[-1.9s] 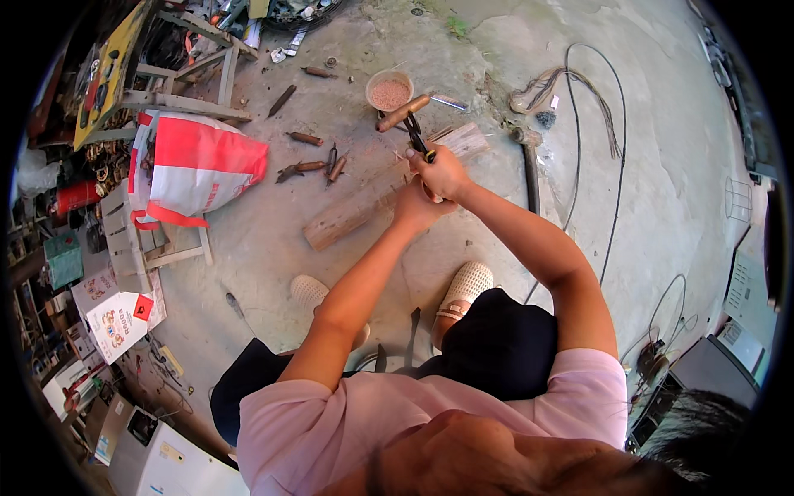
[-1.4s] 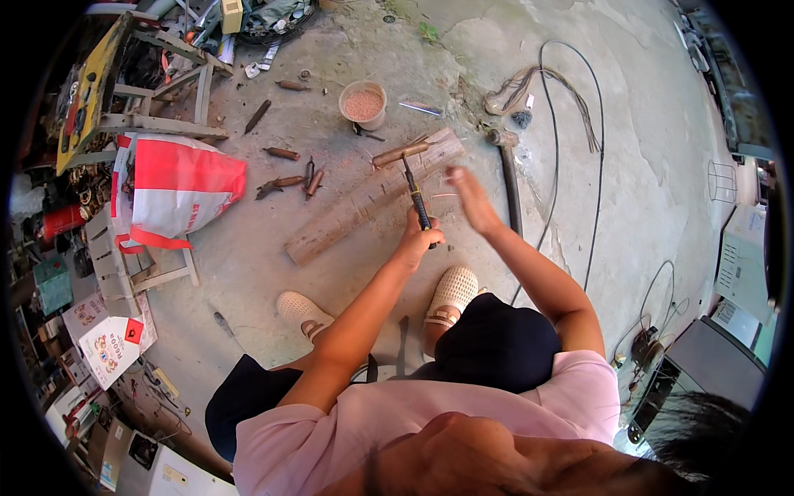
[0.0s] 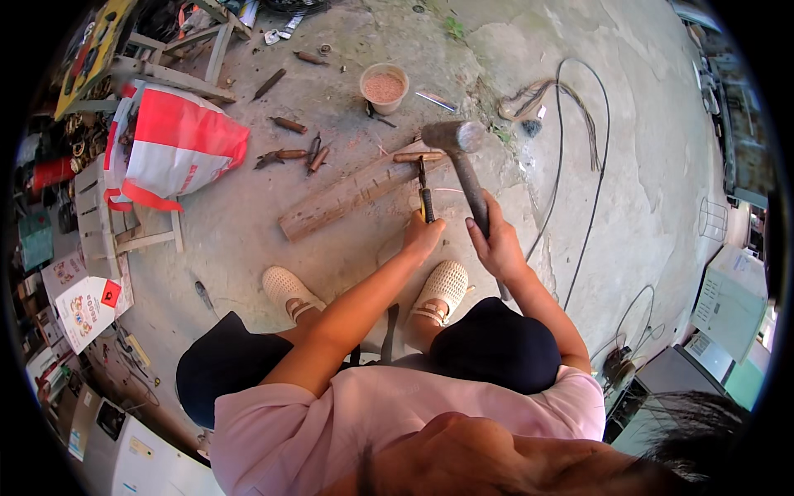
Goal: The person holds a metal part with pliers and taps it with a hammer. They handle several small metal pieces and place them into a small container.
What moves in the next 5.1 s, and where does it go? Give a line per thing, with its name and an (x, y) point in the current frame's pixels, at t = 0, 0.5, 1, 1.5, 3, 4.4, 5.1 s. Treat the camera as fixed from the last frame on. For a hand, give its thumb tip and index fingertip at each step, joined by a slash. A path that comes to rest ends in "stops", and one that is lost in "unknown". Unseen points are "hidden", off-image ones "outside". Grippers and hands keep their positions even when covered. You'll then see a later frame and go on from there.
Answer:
yellow and black pliers: (426, 198) (426, 196) (426, 196) (427, 200) (425, 200) (423, 105) (408, 105)
long-handled hammer: (470, 186) (468, 186) (463, 187) (451, 192) (511, 173) stops
copper filter tube: (418, 156) (418, 155) (415, 155) (408, 158) (416, 165) (396, 55) (392, 64)
left hand: (441, 222)/(430, 218) (438, 219)/(432, 219) (438, 219)/(432, 220) (442, 223)/(434, 227) (452, 239)/(439, 225) (377, 67)/(373, 72) (375, 76)/(380, 90)
right hand: (471, 223)/(484, 189) (469, 219)/(485, 179) (464, 220)/(471, 183) (464, 222)/(466, 186) (413, 217)/(423, 215) (414, 124)/(421, 127) (402, 125)/(411, 132)

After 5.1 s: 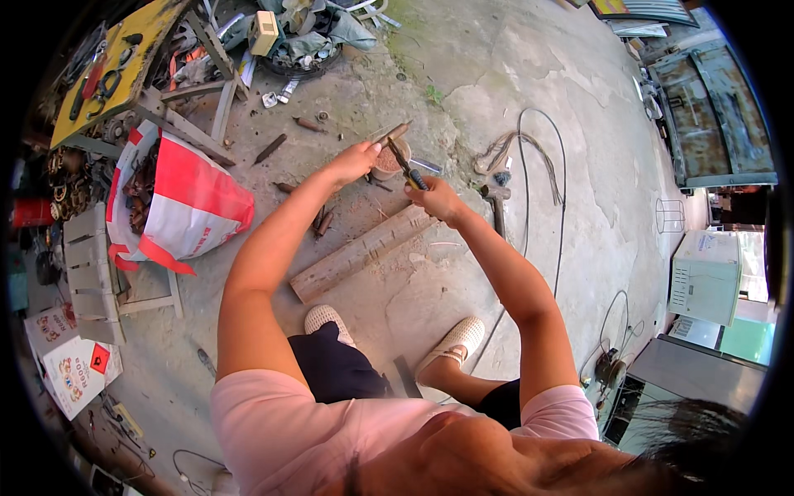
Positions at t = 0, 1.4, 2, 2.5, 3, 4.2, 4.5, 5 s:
yellow and black pliers: (408, 171) (410, 179) (413, 182) (412, 178) (412, 180) (416, 188) (426, 187) (449, 242)
left hand: (379, 146)/(380, 157) (382, 149)/(374, 143) (381, 153)/(372, 148) (382, 150)/(373, 148) (382, 151)/(375, 147) (380, 154)/(373, 151) (376, 153)/(370, 148) (379, 157)/(375, 153)
right hand: (405, 190)/(411, 195) (404, 193)/(411, 204) (406, 195)/(413, 207) (405, 192)/(412, 203) (405, 193)/(414, 205) (410, 203)/(426, 205) (414, 195)/(415, 204) (433, 238)/(469, 236)

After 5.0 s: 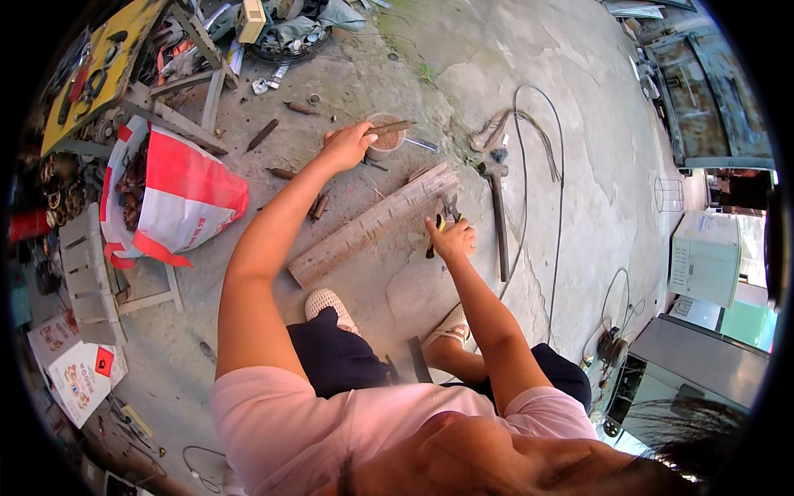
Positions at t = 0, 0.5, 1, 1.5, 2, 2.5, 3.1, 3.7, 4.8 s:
copper filter tube: (390, 128) (383, 126) (387, 126) (390, 126) (387, 119) (386, 122) (385, 121) (339, 141) hidden
left hand: (373, 137)/(369, 133) (371, 131)/(368, 123) (379, 127)/(369, 124) (382, 128)/(367, 131) (377, 123)/(368, 124) (384, 122)/(374, 118) (356, 124)/(354, 105) (339, 162)/(335, 154) (263, 146)/(259, 141)
right hand: (431, 217)/(467, 214) (392, 126)/(400, 126) (388, 128)/(395, 128) (389, 128)/(404, 130) (396, 116)/(398, 121) (386, 127)/(394, 125) (398, 122)/(399, 117) (337, 134)/(341, 151) (416, 243)/(462, 224)

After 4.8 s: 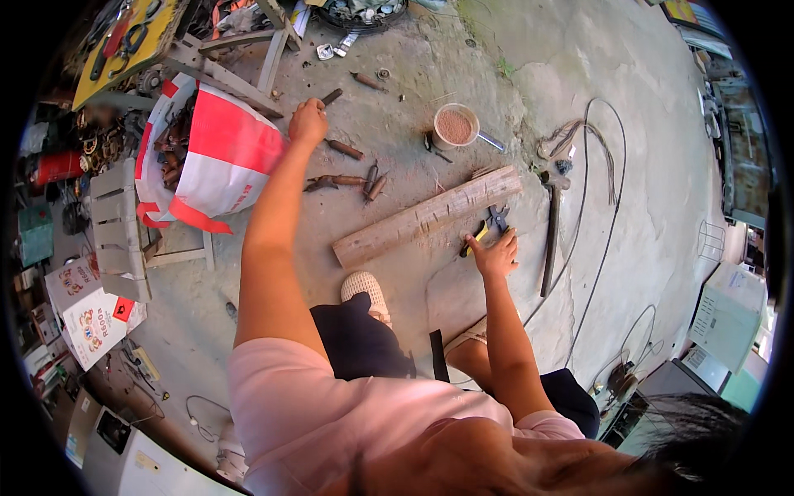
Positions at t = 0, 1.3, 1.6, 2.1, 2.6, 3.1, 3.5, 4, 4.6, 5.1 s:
yellow and black pliers: (493, 227) (480, 196) (475, 196) (462, 186) (463, 188) (462, 187) (465, 179) (469, 167) stops
dark tarnished filter tube: (344, 149) (452, 140) (455, 127) (455, 136) (462, 141) (463, 141) (476, 137) (483, 131) (486, 127) (477, 124)
left hand: (323, 113)/(319, 107) (445, 154)/(451, 153) (445, 141)/(440, 136) (439, 144)/(435, 132) (445, 144)/(442, 138) (446, 143)/(441, 138) (449, 173)/(433, 153) (472, 243)/(465, 188) (467, 237)/(455, 201) (466, 229)/(457, 204)
right hand: (467, 239)/(515, 230) (477, 186)/(463, 189) (458, 197)/(455, 205) (447, 201)/(447, 196) (448, 202)/(448, 195) (448, 201)/(445, 195) (453, 184)/(450, 190) (458, 175)/(454, 182) (451, 174)/(453, 173) (450, 169)/(450, 179)

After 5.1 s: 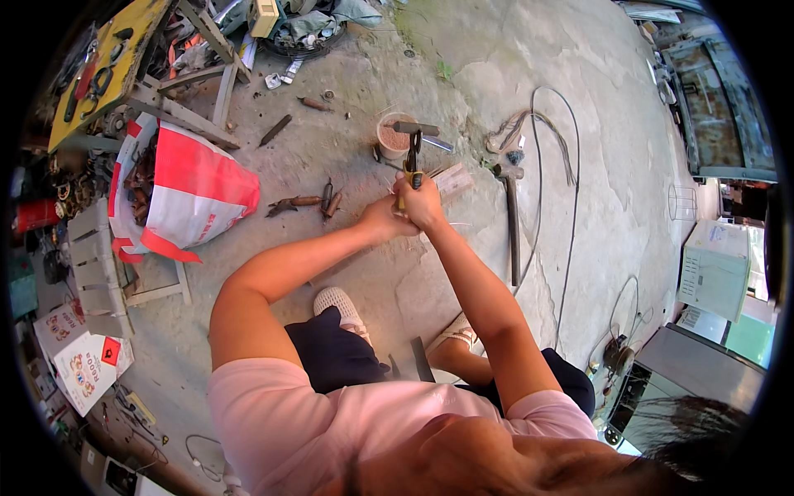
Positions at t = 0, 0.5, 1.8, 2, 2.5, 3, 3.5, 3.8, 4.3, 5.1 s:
yellow and black pliers: (414, 166) (419, 171) (416, 166) (434, 167) (426, 159) (431, 151) (423, 153) (432, 157) (444, 155) (433, 158)
dark tarnished filter tube: (416, 128) (427, 132) (419, 125) (438, 127) (410, 125) (412, 118) (400, 118) stops
left hand: (421, 230)/(411, 208) (425, 236)/(415, 206) (419, 234)/(404, 216) (388, 202)/(369, 174) (399, 136)/(389, 130) (401, 130)/(392, 124) (389, 126)/(380, 119) stops
right hand: (399, 176)/(401, 185) (405, 172)/(400, 177) (400, 180)/(399, 192) (415, 180)/(414, 190) (421, 174)/(432, 173) (427, 164)/(438, 165) (421, 170)/(434, 170) (425, 172)/(431, 178) (440, 169)/(437, 174) (427, 167)/(429, 171)

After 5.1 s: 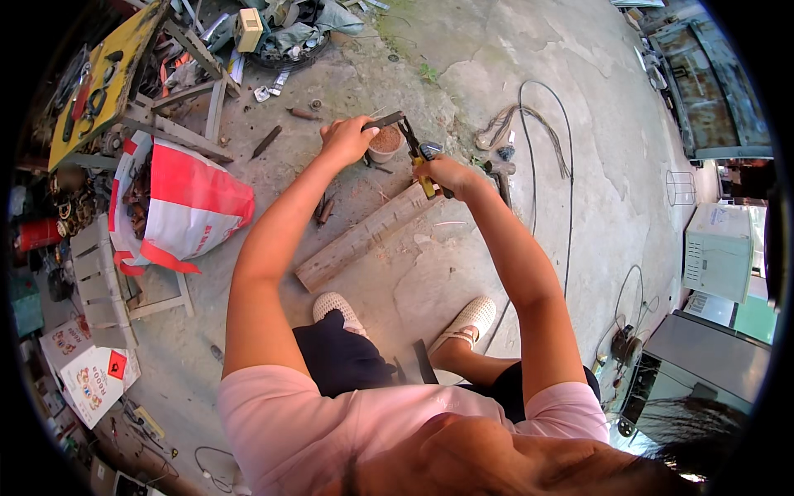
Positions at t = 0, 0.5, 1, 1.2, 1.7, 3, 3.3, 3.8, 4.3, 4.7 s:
yellow and black pliers: (419, 159) (437, 174) (435, 129) (433, 130) (407, 142) (422, 137) (417, 137) (422, 133) (401, 143) (401, 145)
left hand: (375, 130)/(367, 123) (379, 133)/(378, 129) (379, 134)/(376, 127) (379, 135)/(376, 127) (381, 126)/(374, 115) (372, 126)/(372, 122) (371, 125)/(373, 121) (376, 128)/(375, 118) (374, 126)/(381, 111) (375, 124)/(380, 111)
right hand: (414, 167)/(417, 172) (427, 183)/(438, 182) (422, 144)/(436, 137) (422, 141)/(436, 134) (402, 156)/(414, 145) (413, 151)/(424, 148) (412, 150)/(424, 146) (413, 146)/(424, 137) (398, 155)/(408, 149) (396, 159)/(404, 152)

